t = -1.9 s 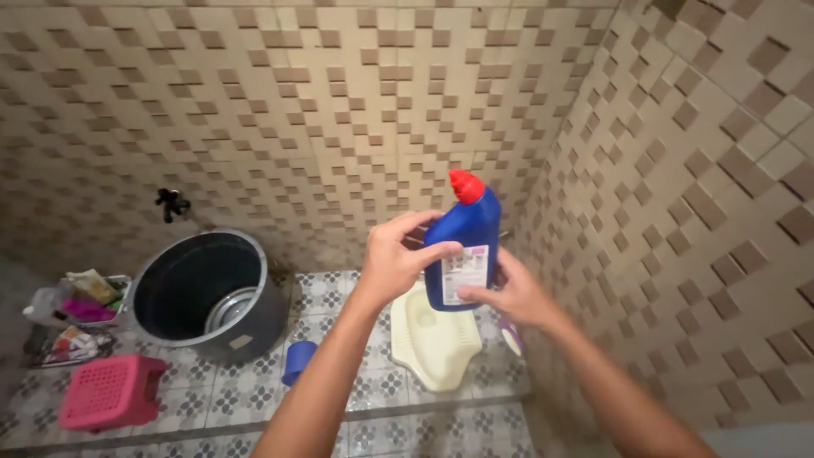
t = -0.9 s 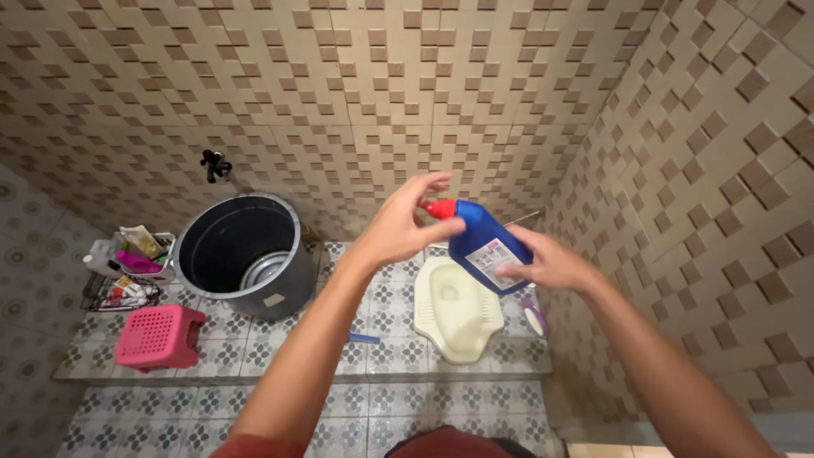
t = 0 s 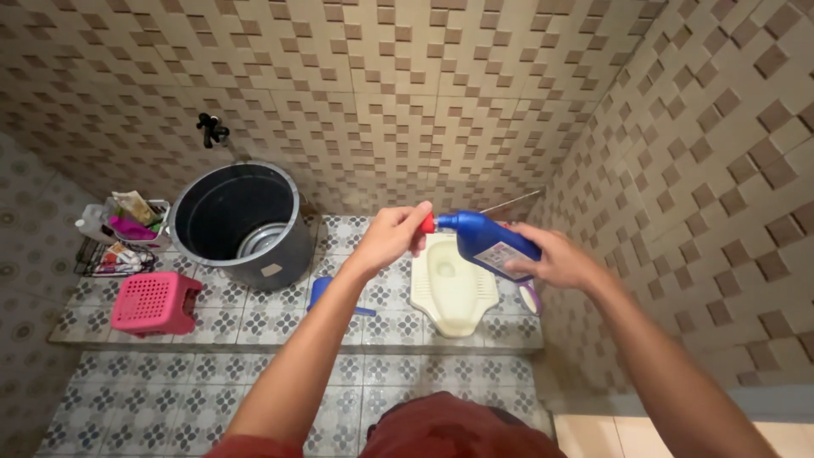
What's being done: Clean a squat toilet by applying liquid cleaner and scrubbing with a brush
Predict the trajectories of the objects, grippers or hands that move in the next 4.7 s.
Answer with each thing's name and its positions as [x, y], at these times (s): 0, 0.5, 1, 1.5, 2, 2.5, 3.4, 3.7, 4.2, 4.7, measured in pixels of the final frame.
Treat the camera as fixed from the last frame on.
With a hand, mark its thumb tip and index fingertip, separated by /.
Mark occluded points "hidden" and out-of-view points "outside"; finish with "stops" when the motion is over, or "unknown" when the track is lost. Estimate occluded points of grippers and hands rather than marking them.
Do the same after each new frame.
blue toilet cleaner bottle: [493, 247] [470, 253] [487, 253] [476, 251] [458, 262] [448, 288] [456, 325] [465, 338] [481, 355] [490, 349]
red bottle cap: [426, 223] [392, 225] [396, 245] [405, 247] [397, 253] [406, 278] [415, 305] [422, 318] [434, 324] [439, 324]
left hand: [429, 203]/[431, 233] [396, 212]/[399, 221] [402, 250]/[397, 233] [412, 252]/[405, 242] [402, 257]/[396, 250] [410, 281]/[405, 275] [419, 308]/[414, 302] [426, 319]/[421, 316] [437, 326]/[433, 323] [443, 327]/[438, 325]
right hand: [502, 275]/[501, 233] [479, 280]/[480, 243] [493, 270]/[496, 241] [479, 255]/[479, 244] [459, 266]/[461, 256] [447, 290]/[451, 284] [456, 325]/[459, 319] [466, 339]/[466, 331] [480, 357]/[480, 348] [491, 349]/[490, 343]

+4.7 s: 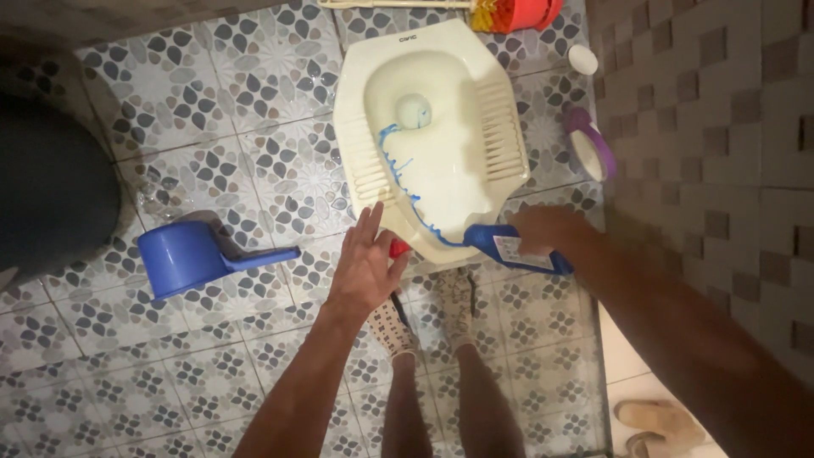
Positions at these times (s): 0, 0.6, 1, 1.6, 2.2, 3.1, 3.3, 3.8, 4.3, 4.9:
blue toilet cleaner bottle: [515, 248] [533, 209] [529, 171] [516, 106] [483, 63] [404, 72] [391, 87] [405, 136] [442, 192] [463, 199]
red bottle cap: [398, 247] [411, 237] [400, 217] [384, 184] [357, 164] [325, 169] [324, 173] [329, 188] [365, 234] [374, 256]
left hand: [407, 256]/[395, 250] [423, 245]/[407, 237] [411, 223]/[393, 211] [398, 191]/[378, 180] [370, 171]/[352, 161] [336, 175]/[320, 167] [336, 177]/[320, 169] [340, 194]/[323, 183] [373, 239]/[358, 228] [386, 261]/[371, 246]
right hand: [520, 254]/[513, 228] [532, 219]/[537, 191] [540, 166]/[539, 158] [533, 110]/[532, 101] [500, 71]/[499, 47] [410, 83]/[416, 58] [398, 96]/[402, 73] [411, 143]/[413, 123] [454, 198]/[450, 179] [477, 219]/[473, 194]

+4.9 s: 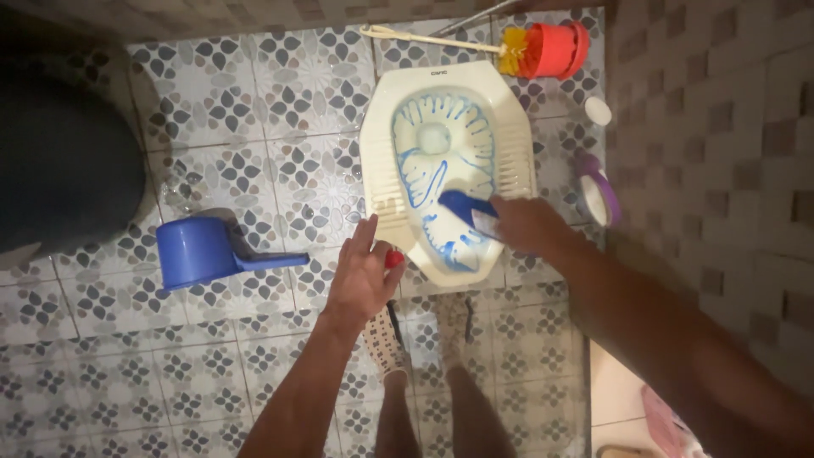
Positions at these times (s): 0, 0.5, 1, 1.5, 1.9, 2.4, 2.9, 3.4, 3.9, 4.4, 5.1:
blue toilet cleaner bottle: [481, 215] [517, 199] [523, 254] [553, 232] [574, 168] [531, 92] [473, 110] [528, 158] [603, 194] [593, 100] [467, 71]
red bottle cap: [394, 258] [401, 267] [416, 273] [409, 262] [385, 245] [378, 214] [373, 221] [376, 243] [419, 252] [424, 206] [353, 197]
left hand: [405, 265]/[392, 249] [410, 277]/[397, 263] [424, 284]/[407, 273] [421, 274]/[402, 261] [395, 257]/[375, 245] [390, 224]/[368, 215] [388, 230]/[366, 223] [390, 253]/[370, 242] [429, 262]/[410, 251] [437, 213]/[417, 203] [366, 206]/[345, 193]
right hand: [492, 234]/[490, 212] [531, 219]/[533, 199] [540, 267]/[534, 243] [572, 245]/[574, 219] [598, 182]/[603, 157] [556, 109]/[557, 71] [505, 123]/[498, 96] [551, 189]/[539, 156] [638, 204]/[606, 161] [612, 116]/[617, 93] [493, 82]/[481, 58]

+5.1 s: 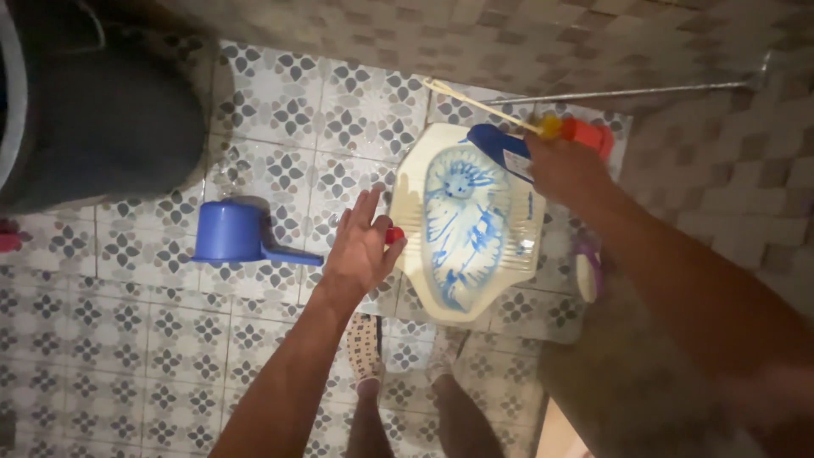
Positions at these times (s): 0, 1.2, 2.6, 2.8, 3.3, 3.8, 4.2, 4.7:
blue toilet cleaner bottle: [511, 153] [502, 402] hidden hidden hidden hidden hidden hidden
red bottle cap: [394, 234] [302, 410] hidden hidden hidden hidden hidden hidden
left hand: [404, 244]/[388, 229] [328, 408]/[315, 378] unknown
right hand: [531, 168]/[525, 146] [518, 445]/[530, 378] unknown

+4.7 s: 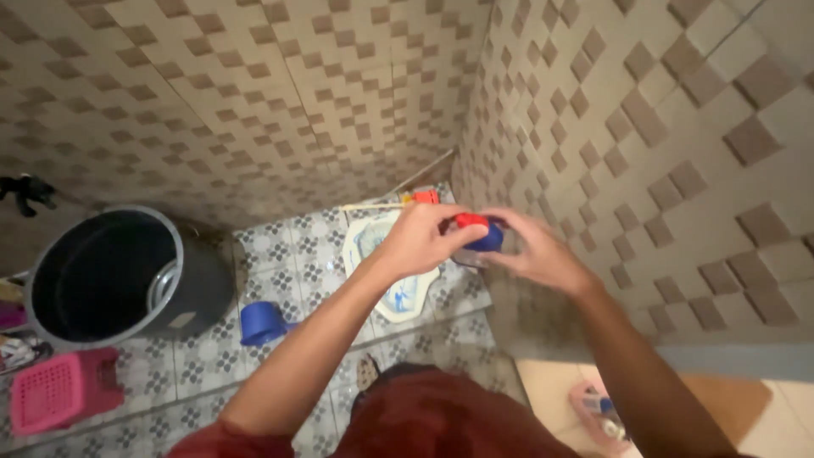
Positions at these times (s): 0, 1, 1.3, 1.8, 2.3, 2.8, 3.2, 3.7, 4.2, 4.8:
blue toilet cleaner bottle: [483, 242] [457, 289] [459, 288] [451, 306] stops
red bottle cap: [472, 223] [466, 282] [464, 283] [459, 304] stops
purple and white scrub brush: [448, 258] [448, 258] [448, 258] [448, 258] [448, 258] [446, 258] [448, 259] [390, 263] [339, 270] [326, 266]
left hand: [482, 232]/[473, 228] [385, 294]/[371, 267] [400, 303]/[387, 281] [415, 307]/[403, 287] [410, 301]/[398, 285] [407, 307]/[395, 292] [404, 300]/[391, 286] [372, 310]/[361, 294] [334, 317]/[328, 302] [329, 311]/[324, 298]
right hand: [483, 259]/[481, 213] [452, 290]/[466, 282] [455, 290]/[464, 281] [454, 312]/[457, 304] [453, 292]/[455, 286] [456, 271]/[451, 262] [464, 275]/[459, 270] [407, 278]/[400, 268] [361, 295]/[350, 281] [341, 290]/[337, 276]

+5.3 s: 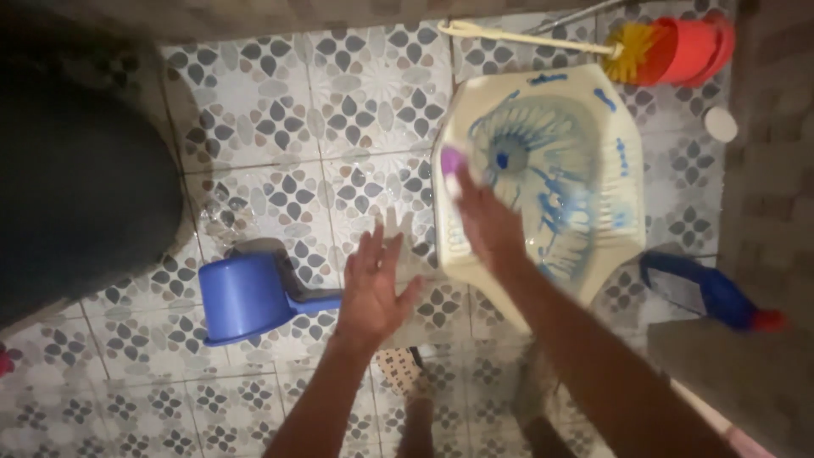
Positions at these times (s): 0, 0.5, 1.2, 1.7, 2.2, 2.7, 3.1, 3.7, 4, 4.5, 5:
purple and white scrub brush: [459, 178] [430, 151] [439, 181] [462, 254] [453, 168] [467, 201] [525, 70] [567, 22] [568, 29] [644, 14] [542, 34]
left hand: [423, 283]/[403, 235] [437, 281]/[421, 234] [433, 286]/[419, 243] [434, 285]/[420, 241] [439, 284]/[427, 240] [444, 275]/[435, 230] [451, 248]/[435, 205] [501, 205]/[481, 162] [510, 201]/[490, 160] [518, 196]/[500, 157] [515, 204]/[498, 164]
right hand: [456, 190]/[453, 157] [429, 177]/[420, 149] [449, 213]/[444, 188] [464, 263]/[449, 248] [449, 186]/[441, 164] [460, 217]/[448, 199] [505, 102]/[503, 80] [542, 62]/[532, 44] [532, 51]/[533, 72] [618, 31]/[590, 52] [508, 77]/[510, 50]

